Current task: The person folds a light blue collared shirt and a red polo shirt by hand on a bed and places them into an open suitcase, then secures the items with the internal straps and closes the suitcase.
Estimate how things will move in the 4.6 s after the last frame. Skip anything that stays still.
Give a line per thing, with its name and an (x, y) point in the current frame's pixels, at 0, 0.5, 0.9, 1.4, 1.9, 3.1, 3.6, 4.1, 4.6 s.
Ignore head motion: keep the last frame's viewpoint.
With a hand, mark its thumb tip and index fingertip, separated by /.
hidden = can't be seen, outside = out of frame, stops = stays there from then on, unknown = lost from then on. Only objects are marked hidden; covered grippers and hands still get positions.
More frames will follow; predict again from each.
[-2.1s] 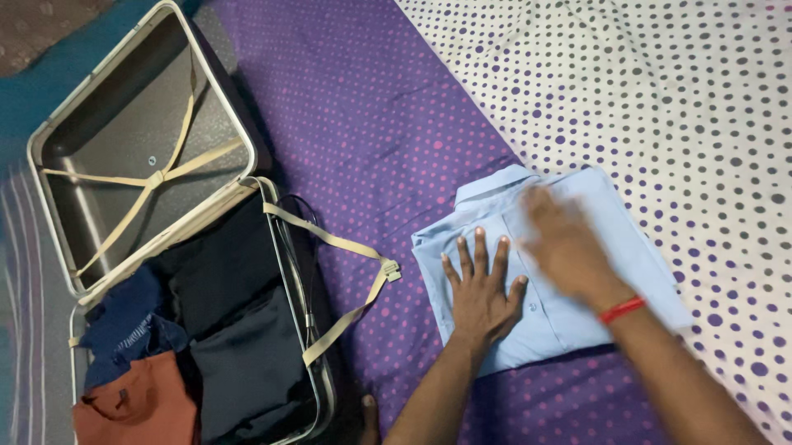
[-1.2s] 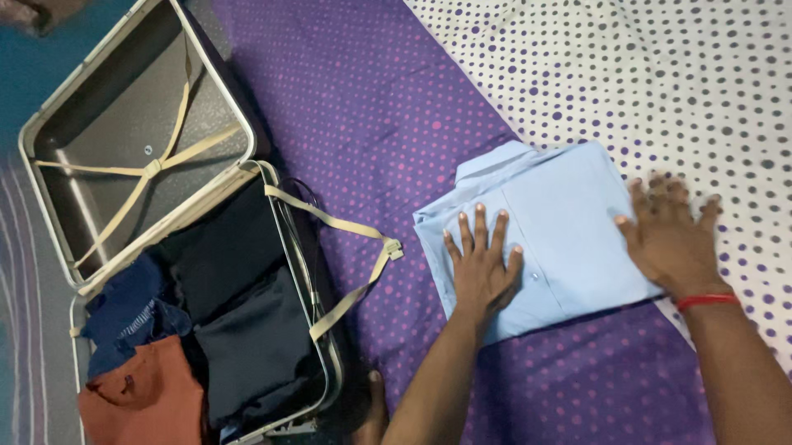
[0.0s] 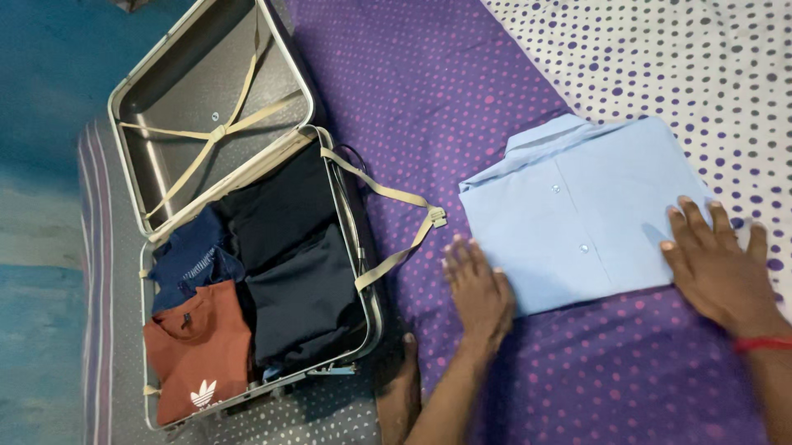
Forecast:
left hand: (507, 269)/(480, 239) (515, 251)/(487, 220) (572, 208)/(555, 173) (573, 206)/(553, 171) (570, 207)/(551, 173) (511, 272)/(486, 240) (586, 268)/(577, 228) (588, 266)/(579, 224) (593, 265)/(579, 224)
right hand: (662, 248)/(672, 210) (680, 229)/(707, 189) (564, 191)/(568, 154) (606, 162)/(630, 120) (644, 151)/(658, 116) (671, 230)/(685, 193) (643, 249)/(663, 208) (585, 264)/(605, 217) (683, 229)/(723, 190)

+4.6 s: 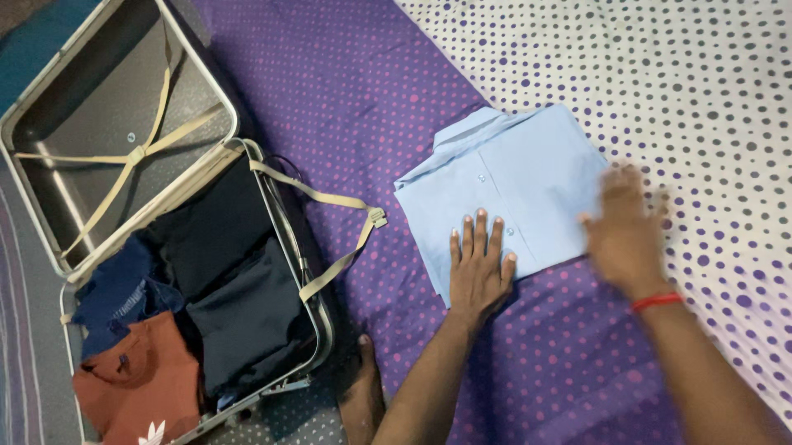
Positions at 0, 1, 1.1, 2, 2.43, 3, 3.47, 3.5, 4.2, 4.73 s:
light blue collared shirt: (510, 201) (522, 202) (522, 203) (516, 152) (536, 189) (555, 211) (562, 222) (560, 222) (585, 179) (566, 181)
left hand: (512, 255)/(496, 218) (448, 259)/(430, 256) (449, 256)/(440, 258) (549, 132)/(540, 90) (622, 204)/(597, 181) (458, 243)/(444, 239) (456, 234)/(451, 248) (456, 233)/(451, 249) (475, 171)/(481, 177) (465, 224)/(452, 210)
right hand: (583, 212)/(610, 174) (521, 294)/(504, 240) (520, 293)/(504, 241) (510, 165)/(508, 146) (507, 206)/(503, 176) (562, 253)/(566, 214) (742, 247)/(687, 248) (727, 239)/(685, 242) (690, 137)/(697, 127) (679, 230)/(693, 228)

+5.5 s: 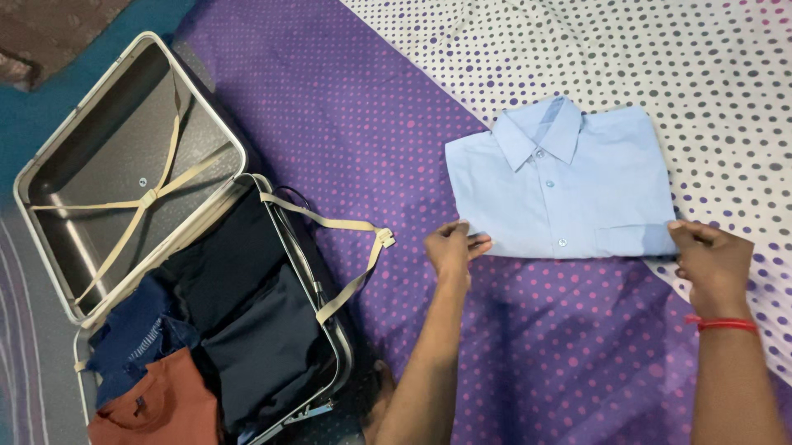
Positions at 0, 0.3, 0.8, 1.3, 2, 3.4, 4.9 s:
left hand: (464, 222)/(467, 224) (461, 227)/(465, 238) (460, 229)/(450, 227) (461, 232)/(463, 246) (538, 245)/(534, 209) (555, 227)/(551, 189) (554, 108)/(543, 121)
right hand: (671, 225)/(675, 226) (663, 233)/(667, 236) (666, 233)/(672, 237) (670, 235)/(680, 238) (552, 230)/(567, 192) (617, 127)/(615, 118) (624, 108)/(627, 107)

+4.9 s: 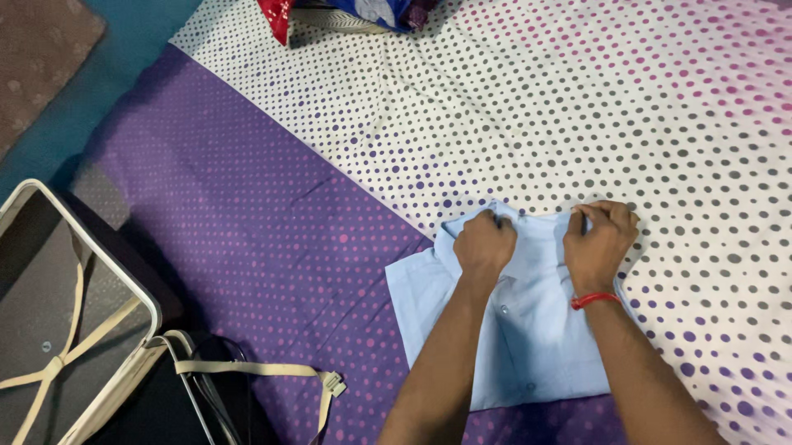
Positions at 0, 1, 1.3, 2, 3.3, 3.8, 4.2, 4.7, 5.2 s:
left hand: (505, 219)/(496, 229) (497, 224)/(489, 237) (499, 222)/(490, 234) (525, 340)/(511, 301) (527, 349)/(514, 308) (492, 345)/(472, 308) (443, 334)/(426, 298) (466, 330)/(448, 291) (454, 330)/(441, 292)
right hand: (576, 214)/(578, 212) (565, 235)/(583, 199) (516, 295)/(525, 250) (540, 344)/(541, 302) (566, 357)/(582, 311) (511, 383)/(514, 341) (508, 384)/(513, 341) (477, 357)/(475, 315) (459, 349)/(458, 309)

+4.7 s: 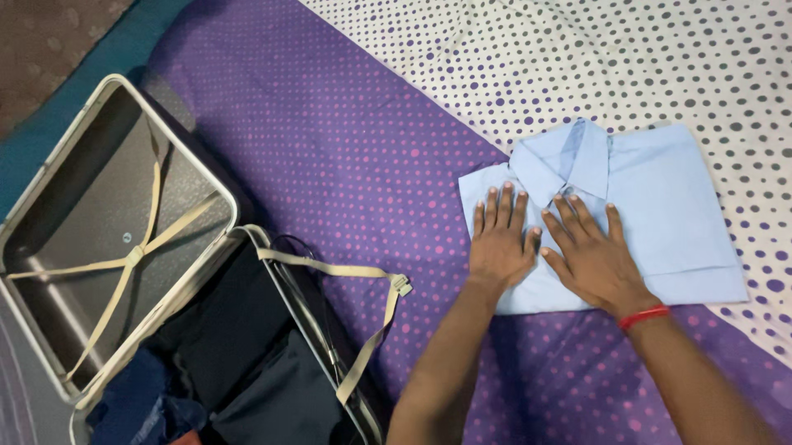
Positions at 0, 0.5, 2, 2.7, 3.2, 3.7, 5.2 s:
left hand: (535, 230)/(520, 192) (522, 231)/(511, 194) (537, 274)/(503, 241) (522, 267)/(490, 244) (514, 270)/(489, 246) (531, 224)/(500, 195) (558, 194)/(558, 160)
right hand: (547, 253)/(549, 214) (528, 246)/(530, 208) (552, 224)/(552, 182) (557, 224)/(557, 182) (554, 228)/(558, 185) (565, 224)/(557, 192) (574, 176)/(583, 147)

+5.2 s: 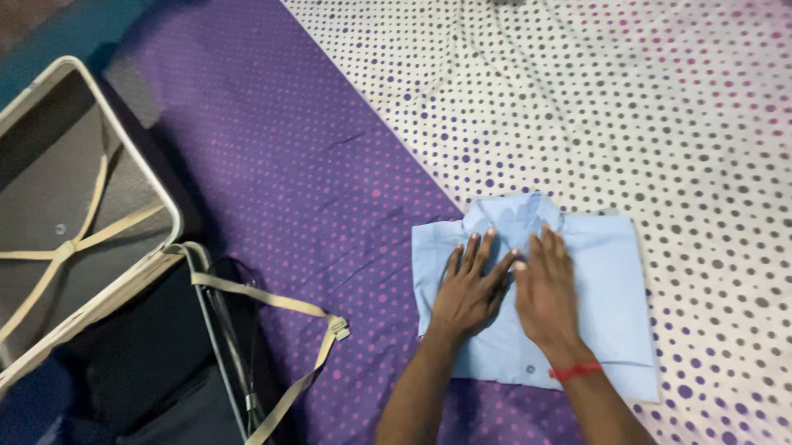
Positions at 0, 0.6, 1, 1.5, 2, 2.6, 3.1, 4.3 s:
left hand: (507, 283)/(510, 250) (501, 279)/(507, 245) (500, 276)/(508, 243) (500, 277)/(503, 245) (498, 274)/(489, 232) (492, 246)/(480, 210) (484, 239)/(484, 205) (469, 310)/(456, 271)
right hand: (523, 269)/(535, 240) (502, 222)/(538, 189) (511, 194)/(545, 162) (501, 233)/(536, 197) (514, 214)/(550, 181) (507, 248)/(515, 215) (488, 279)/(496, 243) (489, 283)/(490, 252)

